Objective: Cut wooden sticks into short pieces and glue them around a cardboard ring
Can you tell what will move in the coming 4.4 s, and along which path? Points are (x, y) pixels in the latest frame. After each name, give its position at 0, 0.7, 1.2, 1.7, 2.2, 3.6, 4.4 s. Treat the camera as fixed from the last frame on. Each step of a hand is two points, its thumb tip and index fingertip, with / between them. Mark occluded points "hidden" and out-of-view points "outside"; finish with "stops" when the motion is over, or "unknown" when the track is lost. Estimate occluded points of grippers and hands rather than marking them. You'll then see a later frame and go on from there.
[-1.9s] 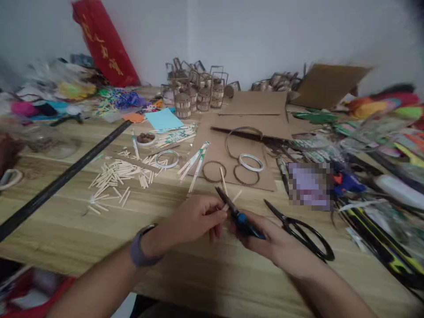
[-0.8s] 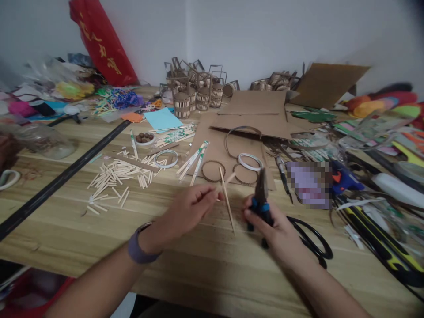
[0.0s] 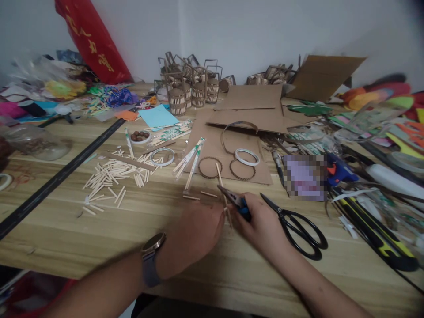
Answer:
blue-handled pliers: (238, 202) (229, 198) (249, 199) (247, 211) (245, 215) (240, 200) (235, 218)
long wooden stick: (223, 192) (223, 192) (243, 190) (217, 175) (217, 170) (207, 165) (231, 185)
short wooden stick piece: (215, 203) (215, 214) (226, 208) (216, 197) (218, 197) (210, 189) (225, 211)
left hand: (224, 212)/(221, 219) (217, 199)/(213, 209) (231, 207)/(231, 222) (223, 191)/(223, 205) (225, 192)/(230, 209) (216, 185)/(224, 198) (235, 212)/(229, 226)
right hand: (234, 206)/(236, 209) (226, 203)/(230, 203) (232, 202)/(239, 209) (226, 214)/(230, 198) (228, 214)/(232, 201) (246, 210)/(232, 200) (233, 226)/(227, 221)

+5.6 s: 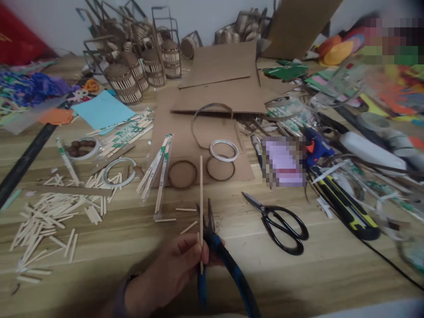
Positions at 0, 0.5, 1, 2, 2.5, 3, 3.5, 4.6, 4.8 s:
blue-handled pliers: (211, 243) (211, 243) (211, 243) (219, 241) (209, 243) (208, 239) (211, 235) (212, 233) (233, 216)
long wooden stick: (201, 212) (199, 208) (202, 208) (189, 206) (202, 211) (201, 212) (204, 210) (204, 201) (180, 176)
short wooden stick piece: (199, 243) (196, 242) (201, 245) (181, 234) (186, 242) (185, 241) (185, 240) (183, 236) hidden
left hand: (203, 244)/(202, 263) (204, 244)/(205, 262) (207, 251)/(212, 258) (188, 237)/(190, 249) (192, 248)/(191, 269) (189, 245)/(184, 274) (190, 243)/(185, 265) (181, 237)/(186, 252) (170, 221)/(181, 228)

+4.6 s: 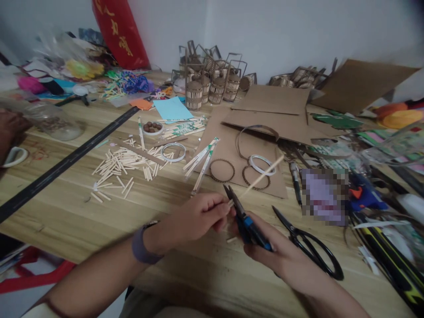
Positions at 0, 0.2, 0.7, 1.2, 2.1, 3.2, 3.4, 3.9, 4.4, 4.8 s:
blue-handled pliers: (244, 222) (269, 213) (247, 218) (244, 216) (257, 220) (246, 225) (255, 224) (268, 252) (259, 247) (257, 246)
long wooden stick: (257, 181) (239, 159) (264, 213) (261, 212) (261, 213) (237, 194) (237, 195) (245, 214) (247, 223) (249, 224)
short wooden stick piece: (229, 204) hidden hidden hidden hidden hidden (232, 208) (235, 224) (237, 232) (237, 234)
left hand: (230, 202)/(226, 219) (221, 190)/(223, 202) (231, 218)/(229, 222) (222, 219)/(222, 226) (228, 206)/(227, 207) (247, 222)/(243, 229) (242, 217)/(240, 227) (243, 237)/(244, 241) (243, 246)/(243, 252) (246, 249)/(244, 256)
right hand: (244, 244)/(232, 226) (251, 223)/(249, 219) (240, 219)/(241, 224) (237, 217)/(240, 224) (244, 219)/(240, 211) (231, 226)/(237, 205) (238, 228)/(240, 218) (260, 267)/(259, 270) (249, 265)/(252, 267) (246, 263)/(249, 267)

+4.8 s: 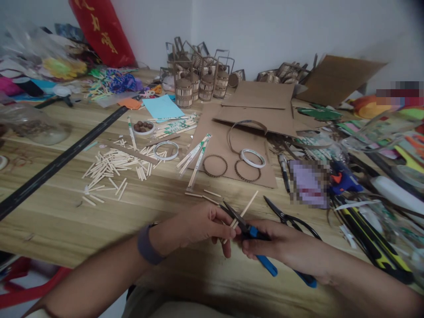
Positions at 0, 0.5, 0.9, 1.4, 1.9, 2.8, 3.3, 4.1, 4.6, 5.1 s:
blue-handled pliers: (250, 233) (251, 232) (249, 229) (249, 229) (256, 218) (238, 201) (253, 210) (244, 217) (251, 214) (244, 213)
long wooden stick: (242, 214) (244, 212) (243, 208) (244, 207) (235, 167) (248, 202) (246, 210) (233, 212) (232, 204) (228, 195)
left hand: (240, 236)/(239, 243) (243, 234)/(240, 245) (240, 225)/(235, 239) (238, 225)/(236, 240) (221, 191)/(224, 205) (225, 206)/(219, 212) (228, 219)/(217, 230) (229, 215)/(232, 223) (239, 213)/(235, 225) (235, 202)/(233, 213)
right hand: (241, 249)/(244, 252) (237, 242)/(238, 248) (234, 239)/(233, 248) (239, 244)/(241, 244) (241, 219)/(240, 222) (233, 203)/(239, 209) (239, 213)/(247, 218) (238, 222)/(230, 203) (233, 218)/(236, 195) (227, 215)/(237, 195)

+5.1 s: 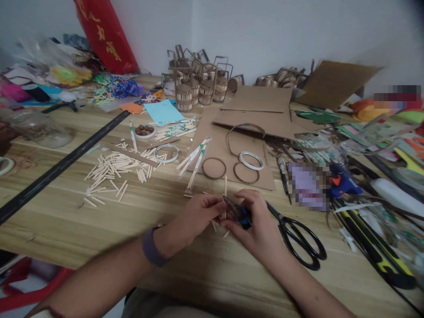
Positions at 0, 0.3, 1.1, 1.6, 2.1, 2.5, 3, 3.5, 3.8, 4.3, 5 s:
blue-handled pliers: (241, 215) (245, 221) (253, 216) (245, 224) (244, 223) (243, 221) (244, 223) (244, 223) (244, 219) (243, 205) (257, 203)
long wooden stick: (225, 196) (230, 199) (220, 191) (232, 210) (233, 210) (233, 208) (234, 209) (235, 208) (233, 199) (231, 208) (232, 211)
short wooden stick piece: hidden hidden (218, 194) (227, 214) (227, 214) (227, 212) (227, 213) (228, 212) (226, 204) hidden hidden
left hand: (232, 203)/(231, 215) (239, 205)/(237, 218) (226, 197)/(223, 210) (235, 218)/(232, 230) (236, 220)/(233, 232) (234, 218)/(230, 230) (235, 216)/(231, 229) (235, 215)/(231, 228) (233, 204)/(231, 217) (227, 209)/(227, 218) (234, 204)/(229, 221)
right hand: (225, 216)/(235, 197) (237, 214)/(235, 222) (260, 239)/(246, 227) (260, 251)/(245, 240) (257, 251)/(244, 241) (254, 246)/(243, 239) (255, 252)/(244, 241) (250, 250)/(242, 241) (246, 244)/(238, 233) (240, 208)/(236, 205) (241, 210)/(243, 216)

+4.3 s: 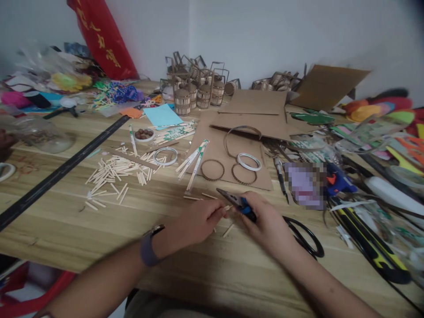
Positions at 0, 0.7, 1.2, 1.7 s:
blue-handled pliers: (241, 205) (255, 202) (229, 208) (251, 201)
left hand: (225, 208)/(226, 218) (232, 203)/(228, 220) (235, 218)/(231, 229) (223, 201)/(223, 209)
right hand: (238, 207)/(234, 205) (239, 209)/(241, 215) (228, 221)/(227, 207) (237, 206)/(238, 206)

